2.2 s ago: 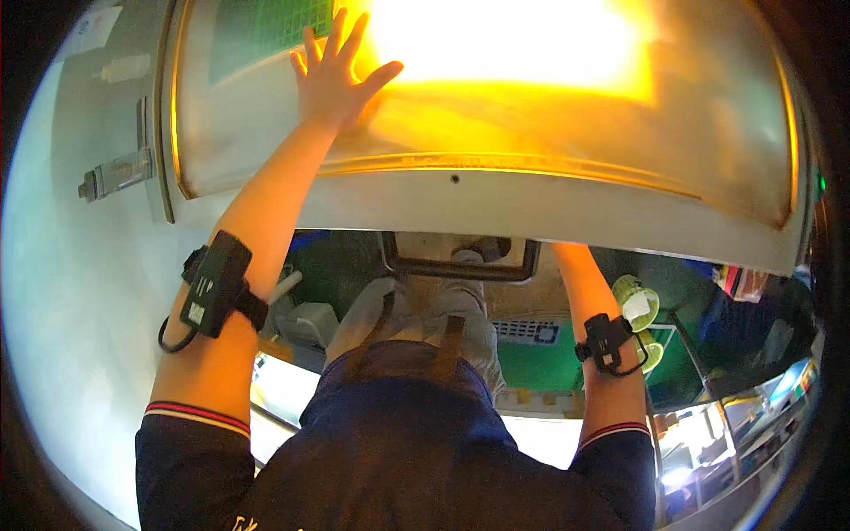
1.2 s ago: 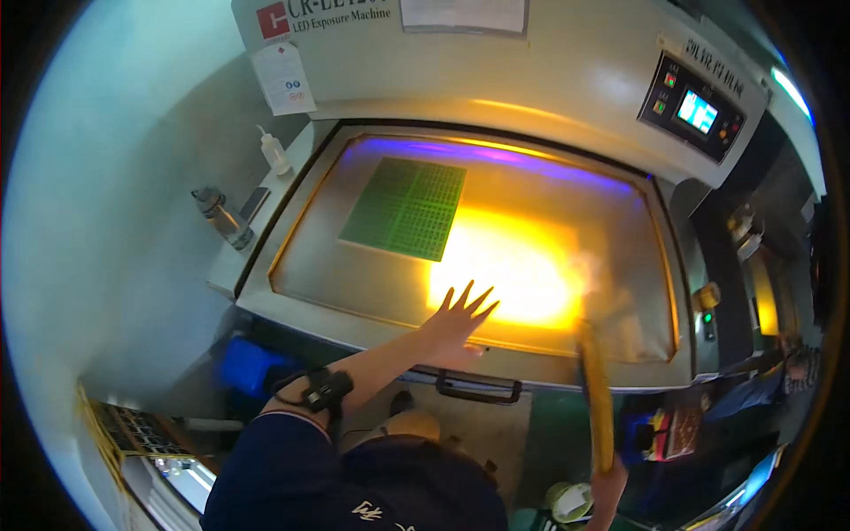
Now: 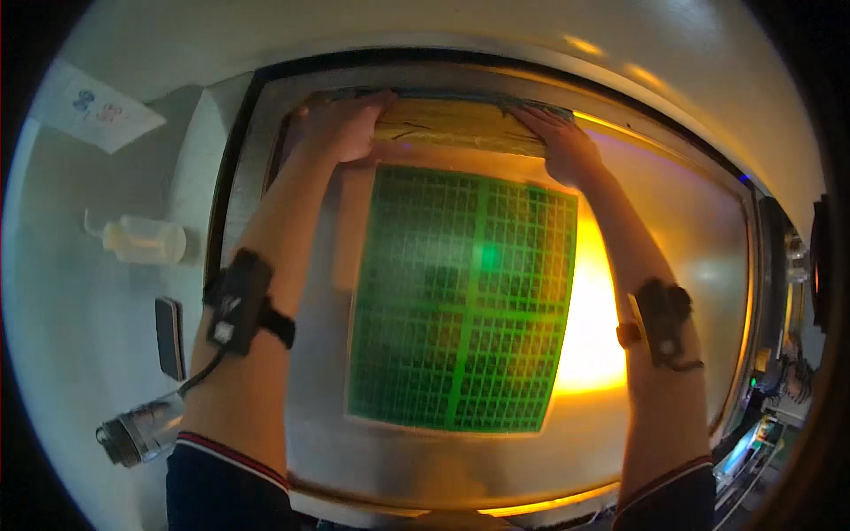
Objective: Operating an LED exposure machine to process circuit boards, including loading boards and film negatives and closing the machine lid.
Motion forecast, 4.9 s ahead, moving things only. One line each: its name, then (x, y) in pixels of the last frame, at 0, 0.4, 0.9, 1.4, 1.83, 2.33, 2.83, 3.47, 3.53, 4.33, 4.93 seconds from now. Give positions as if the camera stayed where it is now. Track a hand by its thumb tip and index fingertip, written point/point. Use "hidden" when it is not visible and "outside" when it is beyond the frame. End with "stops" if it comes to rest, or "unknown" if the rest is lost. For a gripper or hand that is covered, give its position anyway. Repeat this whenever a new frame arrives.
yellow squeegee with dark blade: (449, 126) (441, 375) (468, 460) (520, 186) (516, 172) (462, 462) (426, 288) (562, 402) (562, 426) (579, 447) (548, 458)
left hand: (376, 154)/(398, 106) (353, 396)/(364, 354) (389, 472)/(415, 446) (447, 200)/(479, 162) (440, 183)/(471, 145) (386, 483)/(408, 450) (335, 333)/(339, 292) (483, 458)/(509, 427) (488, 480)/(515, 450) (512, 501)/(541, 465) (475, 499)/(501, 467)
right hand: (551, 156)/(517, 117) (524, 406)/(502, 378) (537, 483)/(528, 466) (611, 221)/(590, 192) (601, 203)/(578, 175) (529, 482)/(517, 463) (552, 516)/(566, 499) (599, 501)/(605, 493) (625, 484)/(628, 479) (730, 384)/(744, 382) (693, 425)/(708, 413)

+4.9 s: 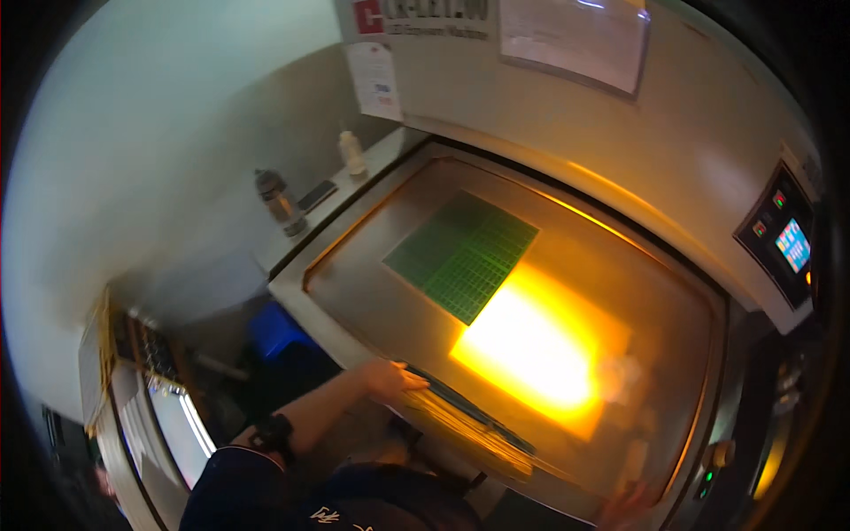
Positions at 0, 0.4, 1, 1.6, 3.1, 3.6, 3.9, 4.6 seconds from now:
yellow squeegee with dark blade: (466, 423) (474, 269) (499, 382) (466, 380) (505, 431) stops
beige perforated circuit board: hidden hidden hidden hidden (429, 238) (429, 238) (429, 238) (486, 374)
upper exposure frame lid with black handle: (525, 325) (525, 325) (525, 325) (525, 325) (531, 284) (480, 268) (461, 249) (600, 278)
left hand: (394, 393)/(429, 382) (407, 254)/(431, 246) (426, 351)/(460, 342) (414, 370)/(436, 347) (355, 397)/(360, 402) (338, 299)/(366, 279) (317, 230)/(347, 216) (307, 140)/(340, 145)
right hand: (626, 490)/(645, 478) outside (462, 489)/(506, 496) (496, 413)/(500, 390) (449, 411)/(466, 410) (447, 416)/(475, 438) (357, 370)/(364, 359) (502, 376)/(528, 376)

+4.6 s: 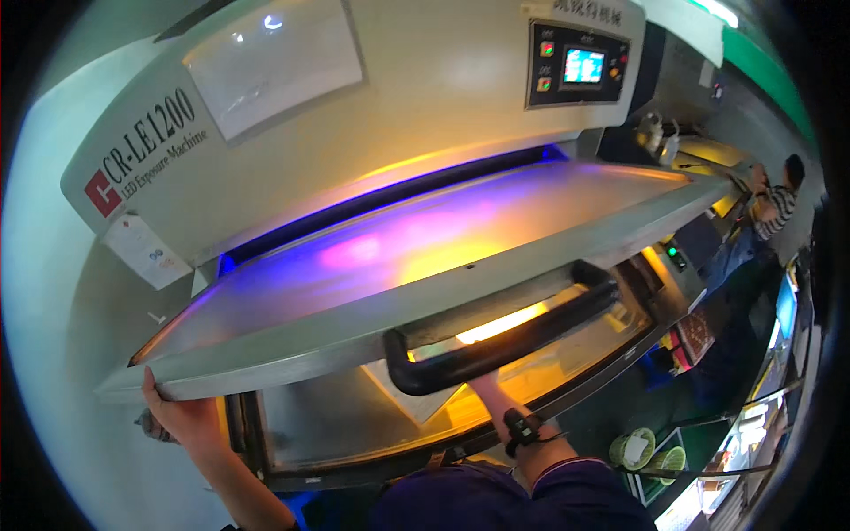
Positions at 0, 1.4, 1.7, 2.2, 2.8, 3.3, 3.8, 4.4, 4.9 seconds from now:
beige perforated circuit board: (422, 381) outside outside hidden hidden hidden hidden hidden hidden
gray densely dotted circuit board: hidden hidden hidden hidden outside (379, 392) (313, 347) stops
upper exposure frame lid with black handle: (418, 246) (397, 226) (397, 226) (397, 226) (397, 226) (397, 226) (397, 226) (362, 305) (403, 319)
left hand: (132, 387)/(153, 363) (410, 480)/(416, 477) (455, 511)/(459, 505) outside outside (377, 427)/(383, 421) (345, 414)/(351, 414) (373, 432)/(351, 405) (402, 406)/(383, 380)
right hand: (432, 369)/(447, 348) outside outside unknown

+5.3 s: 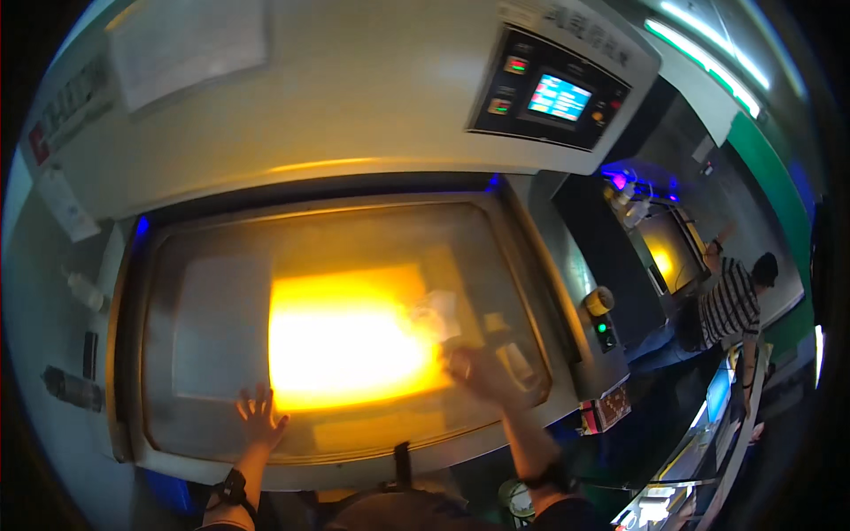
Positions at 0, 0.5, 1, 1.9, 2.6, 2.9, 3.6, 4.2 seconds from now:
yellow squeegee with dark blade: (379, 424) (379, 424) (379, 424) (379, 424) (407, 502) outside (225, 329) (231, 271)
right hand: (445, 369)/(444, 357) (551, 149)/(555, 125) (542, 143)/(547, 126) (446, 469)/(447, 464) (433, 498)/(429, 490) outside/(391, 526) (271, 336)/(256, 316) (266, 273)/(257, 259)

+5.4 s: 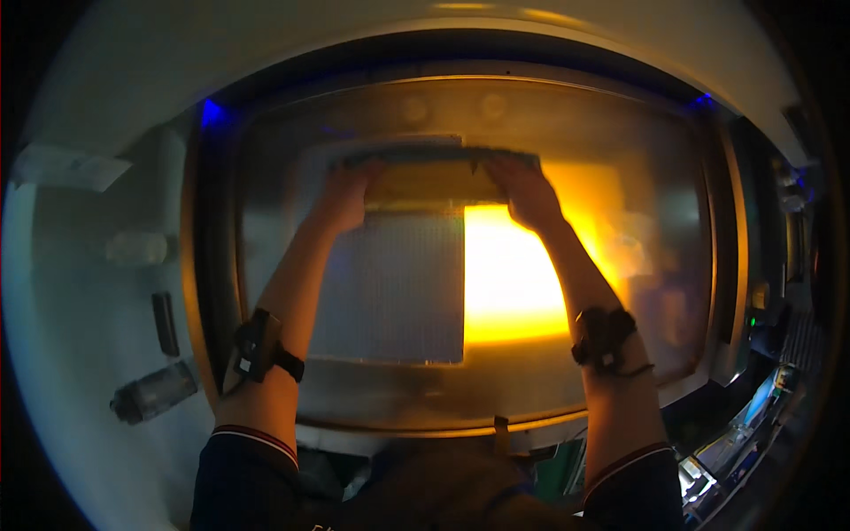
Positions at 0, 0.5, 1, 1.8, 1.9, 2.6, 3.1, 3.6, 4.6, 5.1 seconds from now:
yellow squeegee with dark blade: (432, 179) (423, 142) (449, 408) (574, 399) (571, 405) (575, 442) (393, 275) (508, 295) (533, 411) (542, 383)
left hand: (356, 192)/(380, 163) (358, 162)/(374, 138) (370, 394)/(378, 370) (498, 413)/(511, 383) (492, 420)/(507, 390) (506, 414)/(515, 388) (323, 300)/(329, 271) (407, 313)/(428, 283) (491, 448)/(480, 426) (477, 460)/(469, 444)
right hand: (511, 190)/(489, 163) (502, 158)/(477, 131) (486, 405)/(471, 383) (723, 328)/(745, 321) (715, 315)/(741, 307) (715, 313)/(735, 301) (549, 452)/(574, 442) (536, 451)/(578, 435) (582, 357)/(574, 352) (574, 356)/(571, 333)

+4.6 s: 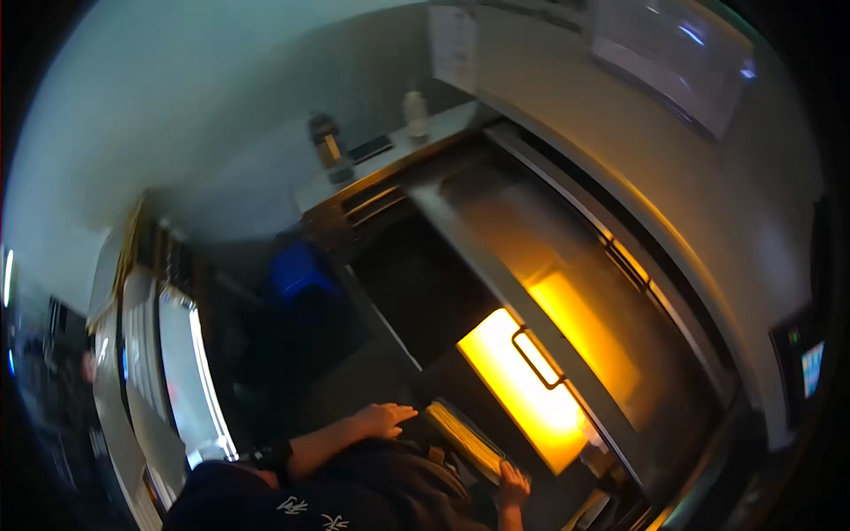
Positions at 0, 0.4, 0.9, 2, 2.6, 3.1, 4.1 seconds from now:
yellow squeegee with dark blade: (471, 442) (500, 431) (500, 431) hidden hidden hidden hidden
green circuit board: hidden hidden (576, 212) (529, 241) (536, 263) (469, 429) hidden
lower exposure frame lid with black handle: hidden hidden (605, 294) (588, 292) (748, 388) (723, 348) (723, 348)
left hand: (413, 434)/(431, 413) (388, 435)/(396, 424) (344, 349)/(356, 355) (476, 268)/(473, 240) (489, 255)/(493, 255) (438, 333)/(458, 341) (202, 494)/(202, 491)
right hand: (516, 481)/(517, 470) (512, 475)/(531, 456) (511, 397)/(532, 397) (507, 389)/(514, 375) (621, 217)/(653, 201) (361, 477)/(375, 474) (215, 410)/(228, 414)

